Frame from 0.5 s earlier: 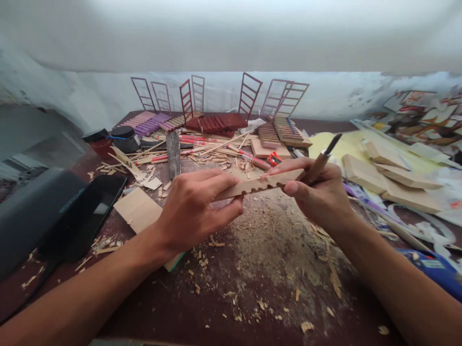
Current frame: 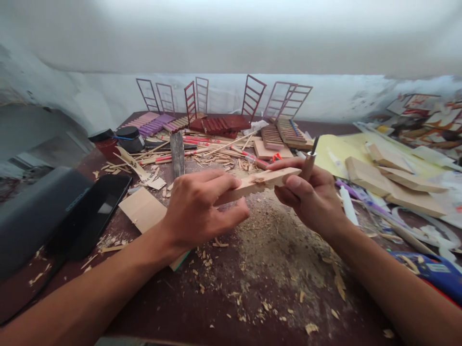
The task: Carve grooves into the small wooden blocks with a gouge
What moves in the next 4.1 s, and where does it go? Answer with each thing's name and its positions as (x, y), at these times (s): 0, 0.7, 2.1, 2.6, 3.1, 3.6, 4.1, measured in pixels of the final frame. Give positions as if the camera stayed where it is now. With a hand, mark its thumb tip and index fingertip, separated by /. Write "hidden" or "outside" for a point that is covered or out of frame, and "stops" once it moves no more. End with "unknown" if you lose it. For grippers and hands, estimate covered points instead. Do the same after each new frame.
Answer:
wooden-handled gouge: (308, 166) (303, 171) (295, 167) (290, 165) (287, 165) stops
left hand: (242, 198)/(241, 195) (239, 195)/(240, 193) (238, 187)/(238, 177) (239, 194)/(242, 194) (239, 192)/(237, 196) (234, 185)/(235, 189) (236, 189)/(234, 194)
right hand: (283, 174)/(270, 170) (278, 170)/(278, 194) (272, 172)/(270, 154) (268, 173)/(265, 158) (266, 175)/(263, 160) (265, 173)/(263, 161) (263, 177)/(261, 161)

